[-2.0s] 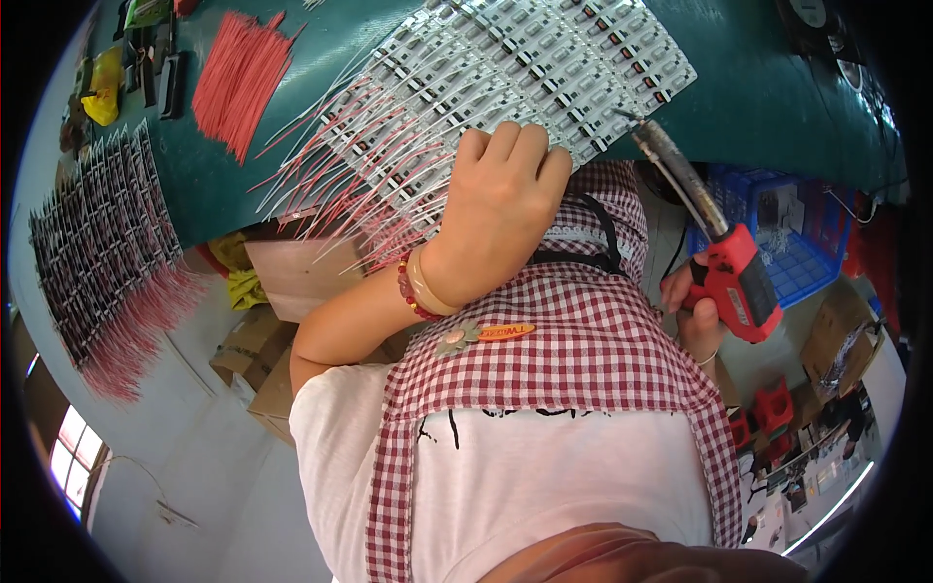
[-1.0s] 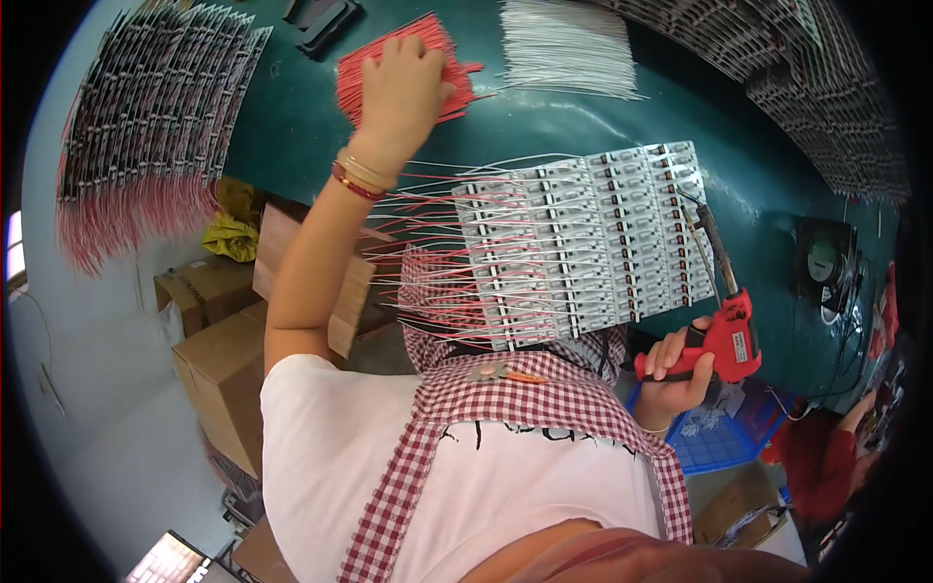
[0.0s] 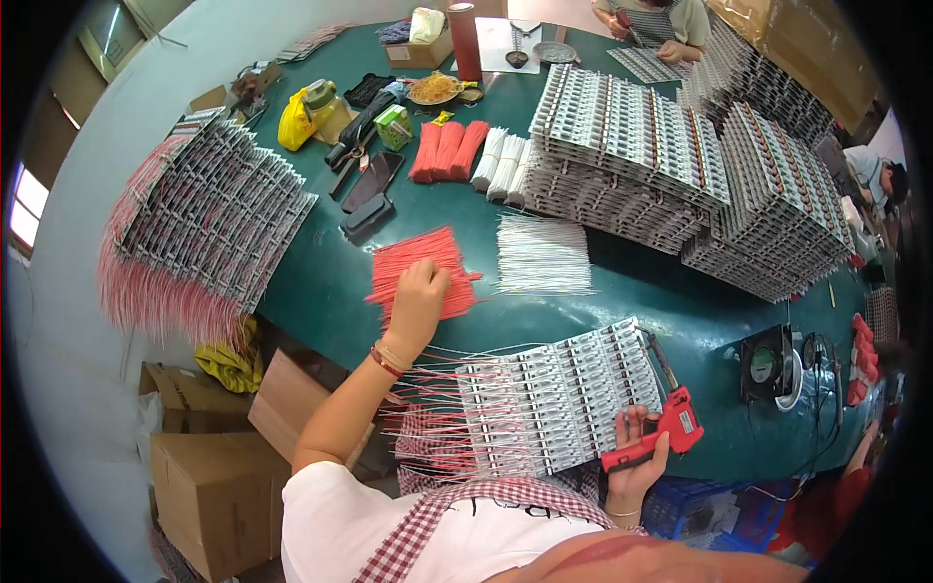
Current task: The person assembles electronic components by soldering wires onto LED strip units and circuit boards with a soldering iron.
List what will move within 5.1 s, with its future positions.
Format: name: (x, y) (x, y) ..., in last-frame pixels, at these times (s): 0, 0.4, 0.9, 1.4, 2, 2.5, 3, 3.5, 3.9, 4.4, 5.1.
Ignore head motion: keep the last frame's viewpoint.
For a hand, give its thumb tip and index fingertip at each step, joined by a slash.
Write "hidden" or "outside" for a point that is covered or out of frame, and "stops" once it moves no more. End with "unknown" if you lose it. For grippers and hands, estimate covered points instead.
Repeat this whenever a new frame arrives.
red soldering gun: (675, 414) (677, 417) (682, 414) (682, 417) (683, 416) (672, 416) (627, 426) (639, 435) (631, 437) (643, 433) (632, 446)
small bunch of red wires: hidden (438, 270) (455, 270) (464, 282) (448, 267) (511, 356) (511, 358) (510, 359) (510, 360) (505, 356) (508, 370)
left hand: (443, 283)/(445, 276) (445, 279)/(444, 277) (455, 273)/(466, 259) (462, 286)/(473, 272) (443, 270)/(447, 265) (535, 360)/(552, 355) (532, 358)/(550, 351) (533, 359)/(550, 352) (534, 360)/(550, 352) (535, 356)/(545, 349) (539, 371)/(554, 362)
right hand: (669, 433)/(652, 416) (670, 433)/(654, 417) (675, 432)/(660, 414) (676, 434)/(661, 416) (674, 437)/(659, 416) (671, 434)/(649, 416) (606, 448)/(604, 442) (609, 458)/(616, 441) (591, 467)/(600, 451) (613, 455)/(620, 433) (604, 470)/(606, 458)

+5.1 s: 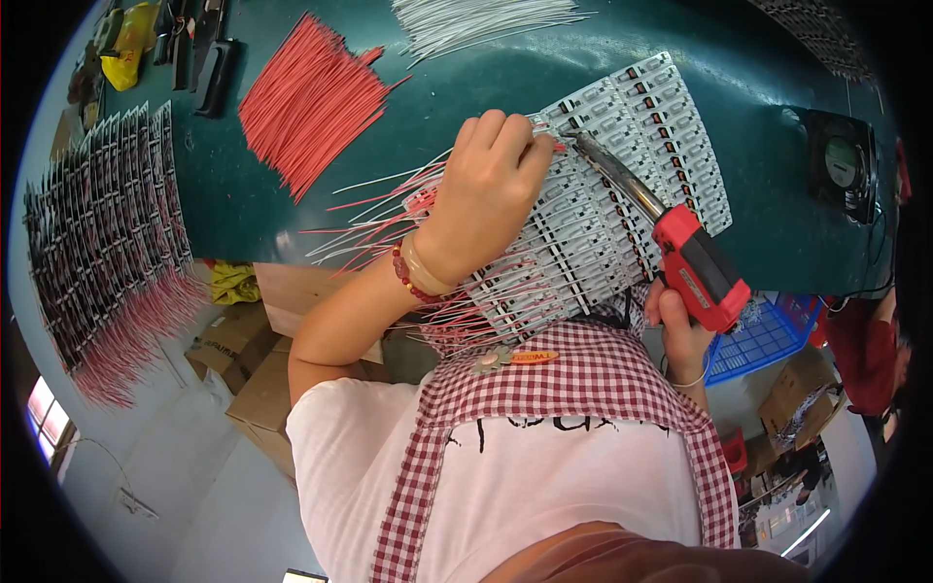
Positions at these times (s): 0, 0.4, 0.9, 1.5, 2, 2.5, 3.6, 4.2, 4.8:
red soldering gun: (691, 257) (701, 263) (698, 274) (698, 279) (693, 276) (695, 276) (690, 287) stops
small bunch of red wires: (481, 175) (480, 172) (486, 183) (487, 185) (486, 186) (486, 186) (496, 200) stops
left hand: (531, 161)/(551, 144) (528, 158)/(547, 143) (539, 175)/(558, 157) (546, 177)/(547, 161) (545, 179)/(542, 167) (545, 178)/(544, 163) (549, 188)/(567, 172) stops
right hand: (657, 295)/(657, 273) (651, 303)/(655, 272) (664, 312)/(669, 266) (650, 315)/(655, 283) (651, 311)/(657, 280) (653, 309)/(657, 282) (652, 319)/(657, 294) (651, 320)/(658, 289) (647, 317)/(652, 294)

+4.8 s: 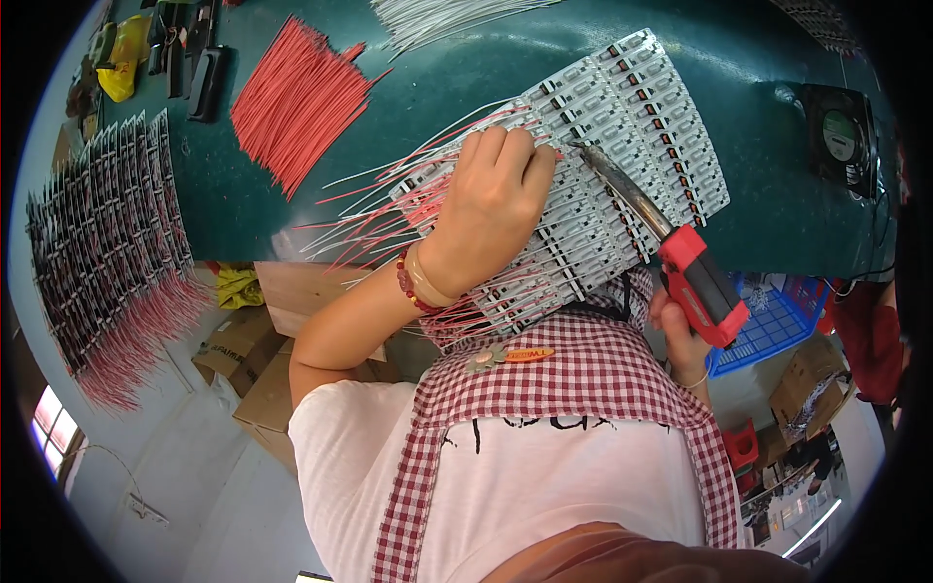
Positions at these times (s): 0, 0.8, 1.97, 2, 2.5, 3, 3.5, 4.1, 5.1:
red soldering gun: (694, 274) (692, 283) (692, 295) (692, 295) (695, 298) (692, 298) (694, 297) (690, 293) (717, 266)
small bunch of red wires: (481, 187) (491, 195) (501, 207) (500, 207) (500, 208) (502, 216) (502, 213) (502, 211) (498, 204)
left hand: (534, 173)/(546, 155) (545, 184)/(557, 167) (548, 196)/(566, 177) (548, 197)/(566, 178) (553, 193)/(566, 179) (549, 201)/(561, 185) (549, 195)/(558, 182) (556, 196)/(551, 192) (548, 195)/(548, 184)
right hand: (647, 304)/(652, 280) (651, 315)/(655, 288) (651, 325)/(653, 303) (652, 324)/(653, 304) (652, 325)/(657, 301) (652, 327)/(654, 303) (649, 326)/(655, 301) (651, 313)/(656, 293) (688, 301)/(681, 270)

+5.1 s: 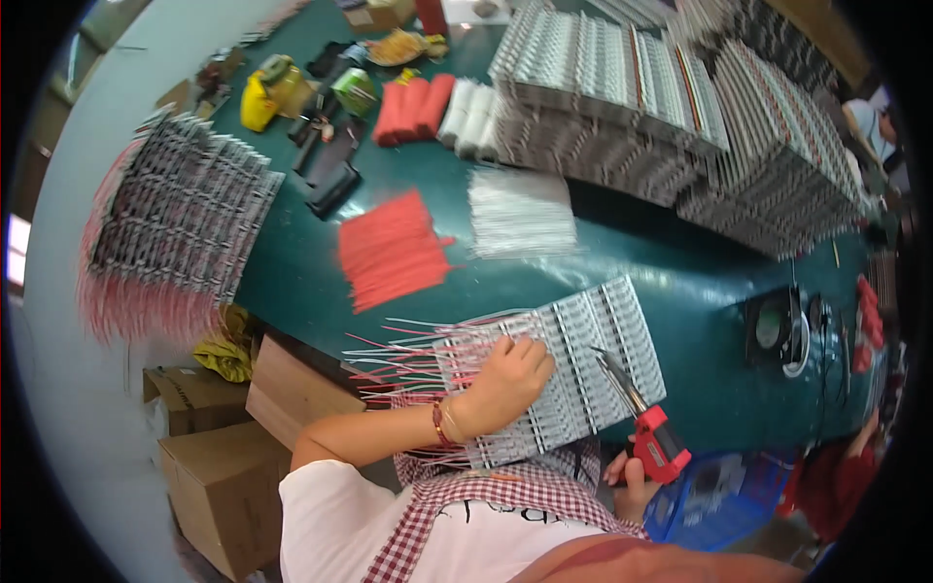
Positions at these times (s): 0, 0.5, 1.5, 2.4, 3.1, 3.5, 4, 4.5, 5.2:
red soldering gun: (656, 437) (682, 426) (686, 411) (658, 431) (638, 452) (638, 462) (629, 462) (642, 463) (632, 471)
white LED circuit board panel: (551, 372) (554, 356) stops
small bunch of red wires: (503, 373) (508, 381) (521, 400) (511, 360) (511, 372) (511, 373) (510, 375) (510, 373) hidden
left hand: (539, 375)/(541, 368) (541, 459)/(545, 450) (554, 416)/(559, 416) (536, 362)/(544, 355) (548, 370)/(549, 368) (550, 369)/(545, 370) (548, 368)/(545, 369) (541, 372)/(542, 370) (548, 380)/(554, 375)
right hand: (630, 461)/(627, 443) (672, 448)/(671, 409) (675, 426)/(661, 401) (640, 456)/(632, 429) (613, 475)/(615, 451) (603, 481)/(605, 467) (593, 478)/(599, 465) (610, 483)/(605, 472) (601, 487)/(599, 478)

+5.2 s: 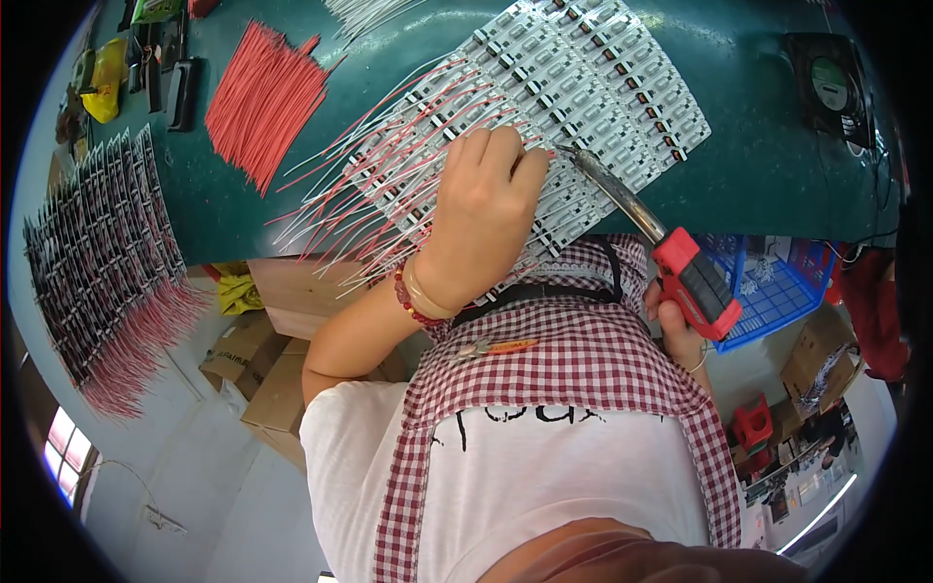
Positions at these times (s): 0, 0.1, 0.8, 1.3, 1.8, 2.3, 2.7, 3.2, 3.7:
red soldering gun: (687, 274) (687, 274) (698, 283) (685, 282) (694, 289) (688, 294) stops
left hand: (534, 169)/(541, 161) (535, 169)/(540, 162) (535, 174)/(542, 161) (546, 176)/(549, 174) (546, 175)/(546, 174) (552, 188)/(563, 182) (557, 187)/(560, 182) stops
right hand: (651, 303)/(647, 284) (651, 303)/(648, 284) (664, 312)/(656, 296) (655, 308)/(653, 297) (657, 318)/(655, 300) stops

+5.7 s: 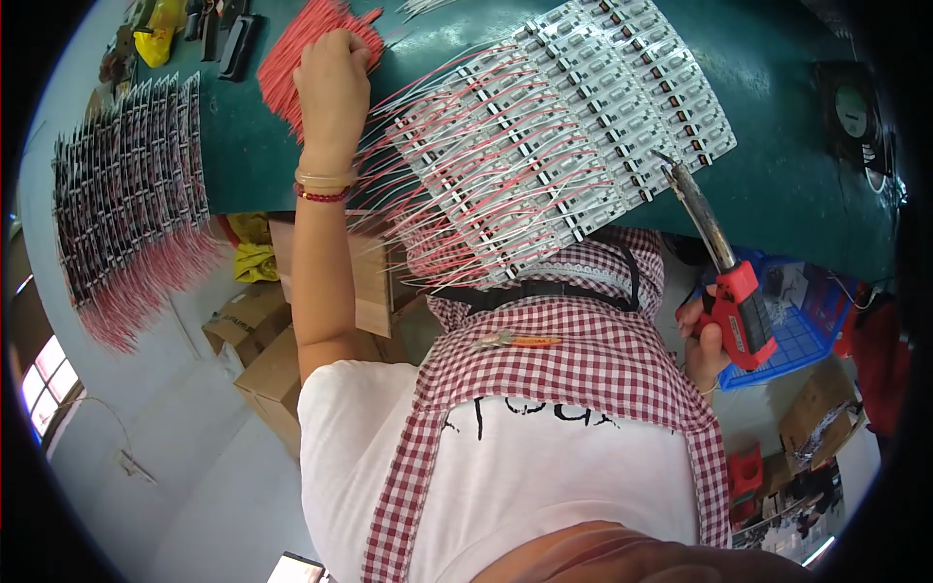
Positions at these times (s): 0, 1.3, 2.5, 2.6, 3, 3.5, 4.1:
red soldering gun: (738, 299) (724, 309) (707, 310) (709, 310) (704, 313) (708, 315) (766, 171)
white LED circuit board panel: (561, 138) (561, 138) (561, 138) (561, 138) (561, 138) (561, 138) (592, 110)
left hand: (362, 53)/(360, 54) (586, 203)/(610, 197) (591, 186)/(598, 178) (591, 185)/(597, 178) (597, 184)/(598, 180) (596, 179)/(595, 177) (557, 209)/(557, 155)
right hand: (711, 333)/(711, 280) (697, 339)/(691, 291) (672, 334)/(670, 309) (671, 333)/(669, 312) (667, 333)/(668, 316) (676, 336)/(673, 311) (746, 186)/(712, 183)

